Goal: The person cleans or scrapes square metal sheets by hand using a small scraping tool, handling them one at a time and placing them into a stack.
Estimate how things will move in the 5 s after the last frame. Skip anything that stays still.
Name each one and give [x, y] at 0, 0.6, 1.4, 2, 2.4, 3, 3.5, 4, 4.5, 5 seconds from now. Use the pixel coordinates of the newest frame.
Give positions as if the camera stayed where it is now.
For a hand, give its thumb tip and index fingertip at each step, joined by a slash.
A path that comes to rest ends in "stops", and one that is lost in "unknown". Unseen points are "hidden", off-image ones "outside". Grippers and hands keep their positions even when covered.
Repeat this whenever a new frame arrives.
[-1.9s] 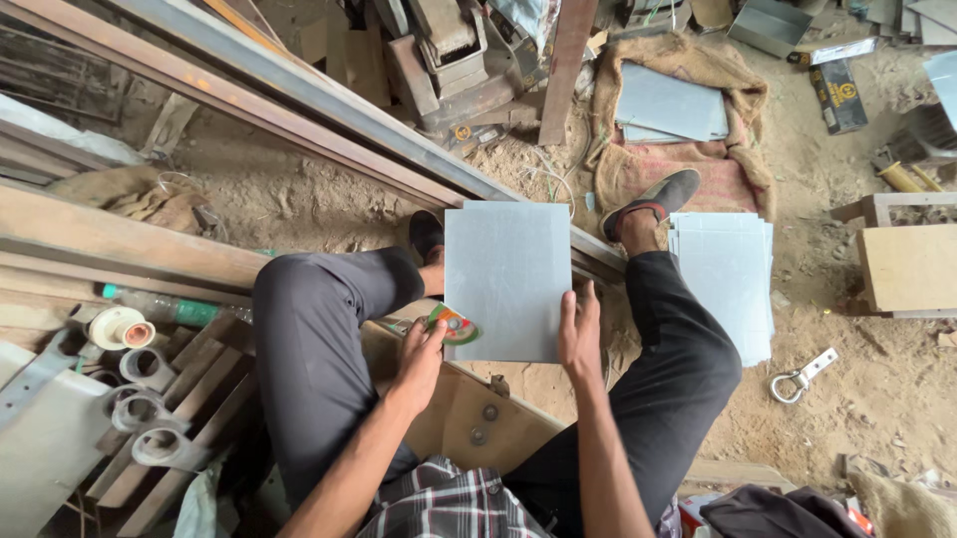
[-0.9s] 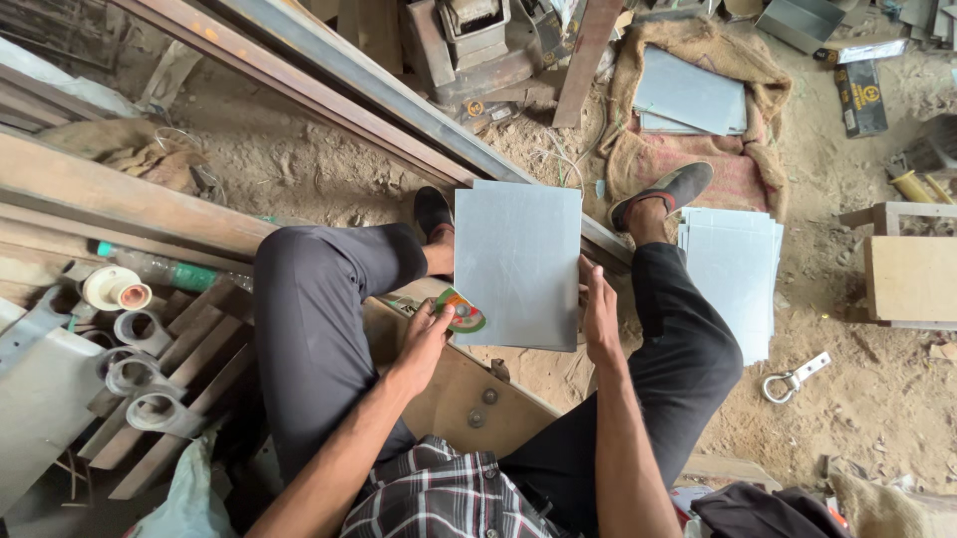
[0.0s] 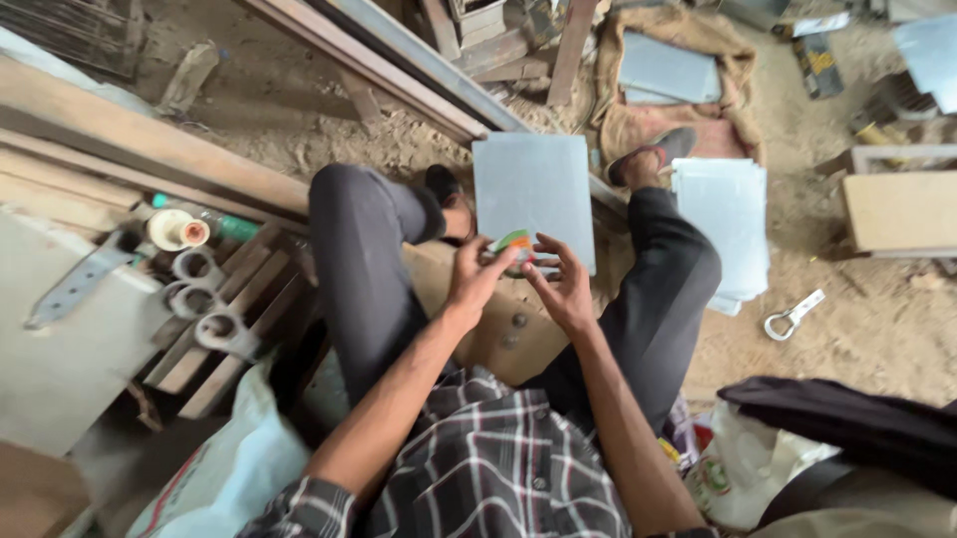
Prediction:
broken green and orange cutting disc: [513, 245] [540, 251] [543, 241] [558, 248] [546, 254] [551, 266] [550, 279] [546, 275] [551, 267] [560, 237]
small square metal piece: [490, 257] [489, 260] [502, 255] [492, 263] [494, 264] [502, 279] [493, 271] [478, 259] [502, 246] [472, 237]
left hand: [514, 250]/[509, 249] [493, 251]/[490, 251] [500, 254]/[486, 245] [492, 264]/[480, 245] [490, 270]/[485, 264] [501, 280]/[496, 274] [487, 273]/[486, 264] [471, 261]/[469, 252] [498, 239]/[486, 225] [468, 237]/[470, 236]
right hand: [524, 268]/[538, 236] [543, 264]/[544, 267] [546, 248]/[557, 247] [562, 258]/[572, 264] [548, 262]/[561, 263] [554, 270]/[570, 266] [555, 285]/[567, 284] [552, 282]/[562, 284] [553, 271]/[569, 269] [566, 243]/[578, 248]

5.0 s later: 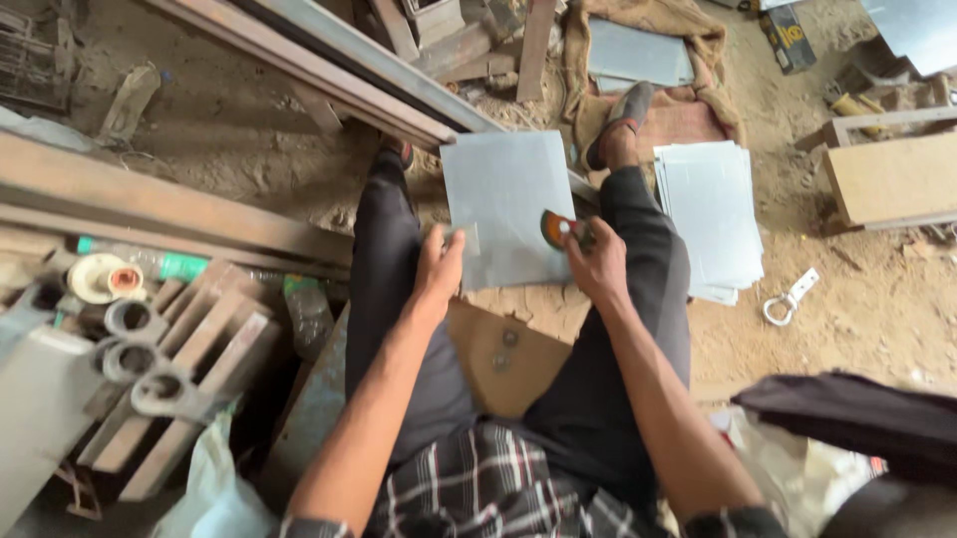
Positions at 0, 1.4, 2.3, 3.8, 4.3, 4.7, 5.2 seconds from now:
broken green and orange cutting disc: [561, 230] [529, 215] [555, 215] [539, 213] stops
left hand: [460, 239]/[461, 239] [453, 225]/[455, 233] [442, 253]/[425, 219] [462, 246]/[453, 244] stops
right hand: [568, 236]/[581, 240] [541, 218]/[548, 213] [564, 219]/[570, 208] [550, 214]/[551, 206] stops

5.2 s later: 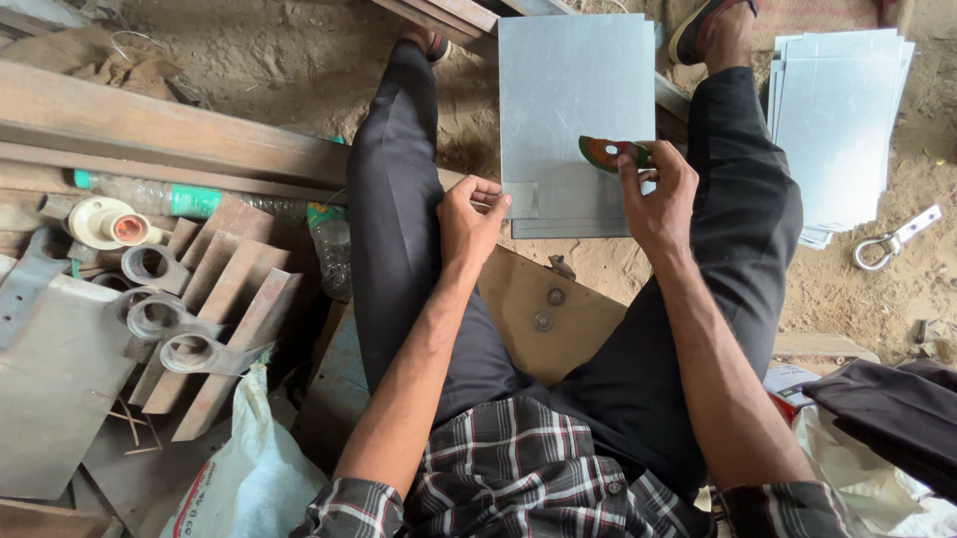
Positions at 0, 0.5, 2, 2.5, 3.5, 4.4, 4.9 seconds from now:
broken green and orange cutting disc: [609, 152] [609, 153] [605, 177] [608, 177] [582, 197] hidden hidden
small square metal piece: [520, 200] [522, 200] [520, 222] [524, 222] [515, 213] stops
square galvanized metal sheet: [574, 118] [574, 118] [574, 118] [574, 118] [562, 131] stops
left hand: [508, 195]/[498, 192] [507, 196]/[497, 194] [508, 217]/[498, 213] [510, 218]/[501, 204] [520, 207]/[500, 197] stops
right hand: [622, 154]/[629, 156] [624, 153]/[631, 157] [619, 179]/[628, 180] [621, 181]/[628, 178] [581, 206]/[596, 210] [542, 236]/[543, 225] [541, 236]/[542, 225]

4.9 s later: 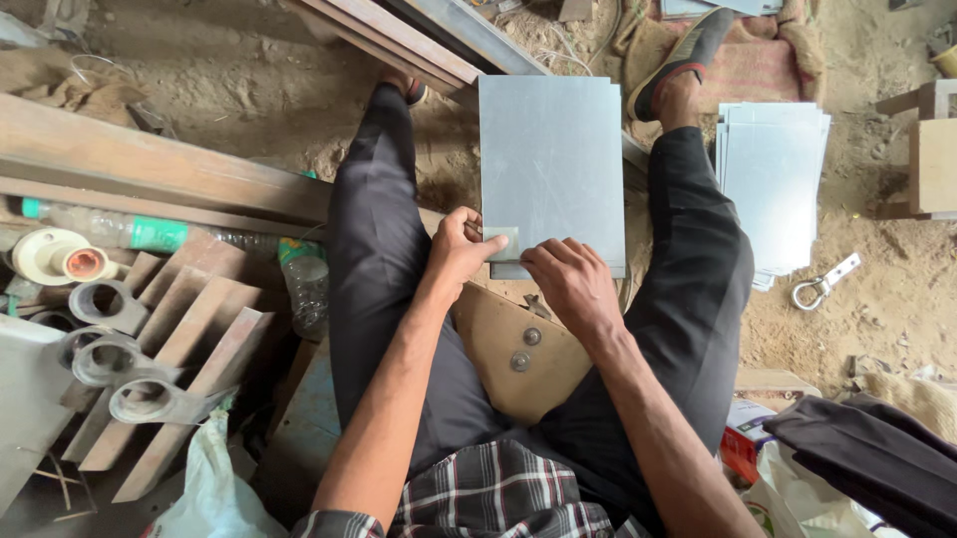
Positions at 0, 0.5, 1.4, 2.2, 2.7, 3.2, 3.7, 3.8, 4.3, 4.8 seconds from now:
broken green and orange cutting disc: hidden hidden [514, 267] [508, 265] [545, 266] [555, 267] [569, 237] [559, 250] [536, 275] [539, 271]
small square metal piece: [501, 242] [504, 242] [510, 240] [513, 240] [509, 241] [510, 242] [510, 243] [515, 248] [521, 256] [521, 254]
square galvanized metal sheet: [547, 170] [550, 170] [554, 166] [556, 165] [552, 166] [555, 167] [555, 168] [562, 176] [575, 186] [576, 186]
left hand: [507, 239]/[489, 229] [507, 240]/[488, 226] [514, 234]/[494, 223] [516, 236]/[494, 222] [511, 237]/[490, 224] [511, 239]/[491, 227] [513, 241]/[492, 233] [518, 245]/[493, 241] [525, 253]/[505, 248] [524, 254]/[504, 248]
right hand: [529, 269]/[530, 258] [529, 267]/[532, 260] [537, 278]/[530, 263] [531, 275]/[519, 258] [539, 268]/[536, 256] [543, 267]/[541, 256] [570, 253]/[582, 244] [563, 267]/[570, 254] [560, 282]/[553, 266] [570, 282]/[554, 265]

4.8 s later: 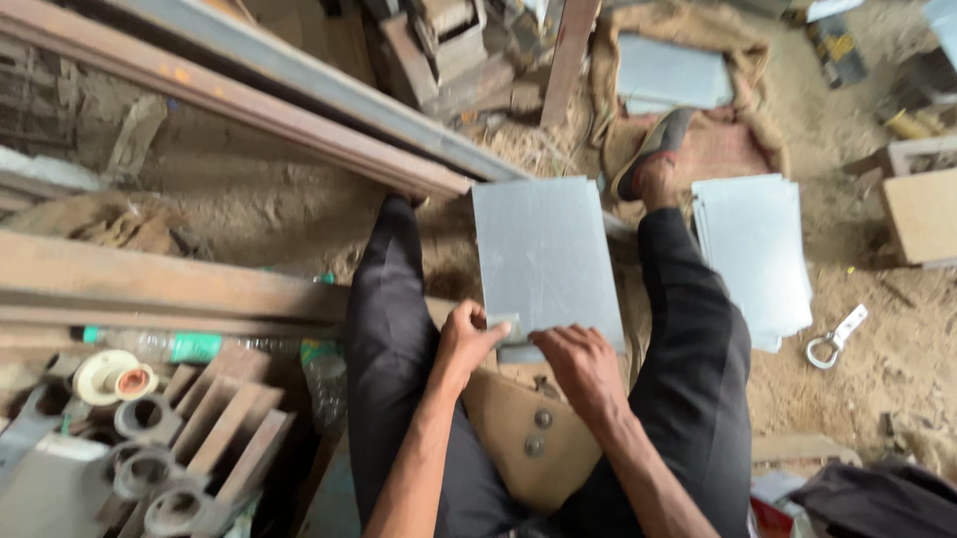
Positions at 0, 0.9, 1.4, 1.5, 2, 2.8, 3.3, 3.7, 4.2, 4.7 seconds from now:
broken green and orange cutting disc: [519, 344] [541, 322] [529, 310] [529, 317] [532, 330] [534, 330] [535, 332] [535, 334] [530, 313] [525, 308]
right hand: [548, 351]/[532, 336] [543, 333]/[554, 326] [527, 323]/[538, 289] [525, 328]/[536, 305] [529, 347]/[539, 322] [530, 346]/[545, 325] [531, 347]/[546, 329] [532, 347]/[546, 325] [527, 329]/[539, 308] [523, 321]/[536, 304]

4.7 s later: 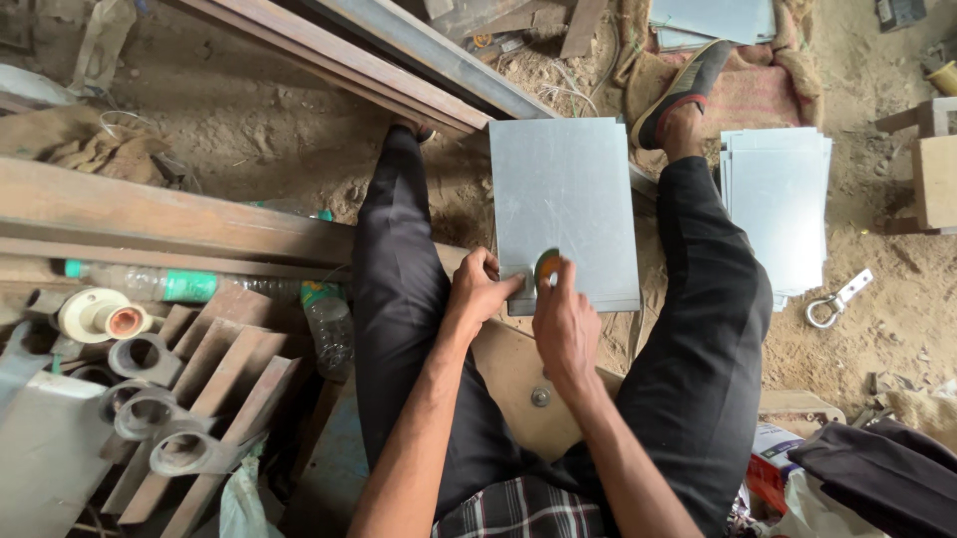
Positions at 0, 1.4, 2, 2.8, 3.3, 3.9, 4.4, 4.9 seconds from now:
broken green and orange cutting disc: [547, 269] [546, 264] [545, 247] [688, 300] [705, 285] [711, 275] [699, 231] [707, 223]
small square metal piece: [516, 281] [517, 281] [516, 281] [504, 282] [466, 284] [461, 242] [479, 250] [497, 256]
square galvanized metal sheet: [559, 209] [560, 209] [560, 211] [558, 223] [523, 227] [571, 246] [576, 252] [588, 259]
left hand: [524, 277]/[501, 270] [523, 278]/[499, 270] [525, 278]/[503, 273] [515, 283]/[494, 279] [472, 278]/[460, 266] [469, 238]/[467, 219] [480, 249]/[480, 233] [495, 258]/[493, 239]
right hand: [544, 283]/[559, 266] [543, 279]/[557, 265] [545, 264]/[558, 245] [685, 309]/[693, 301] [707, 291]/[713, 284] [710, 284]/[723, 276] [699, 241]/[706, 234] [705, 228]/[710, 223]

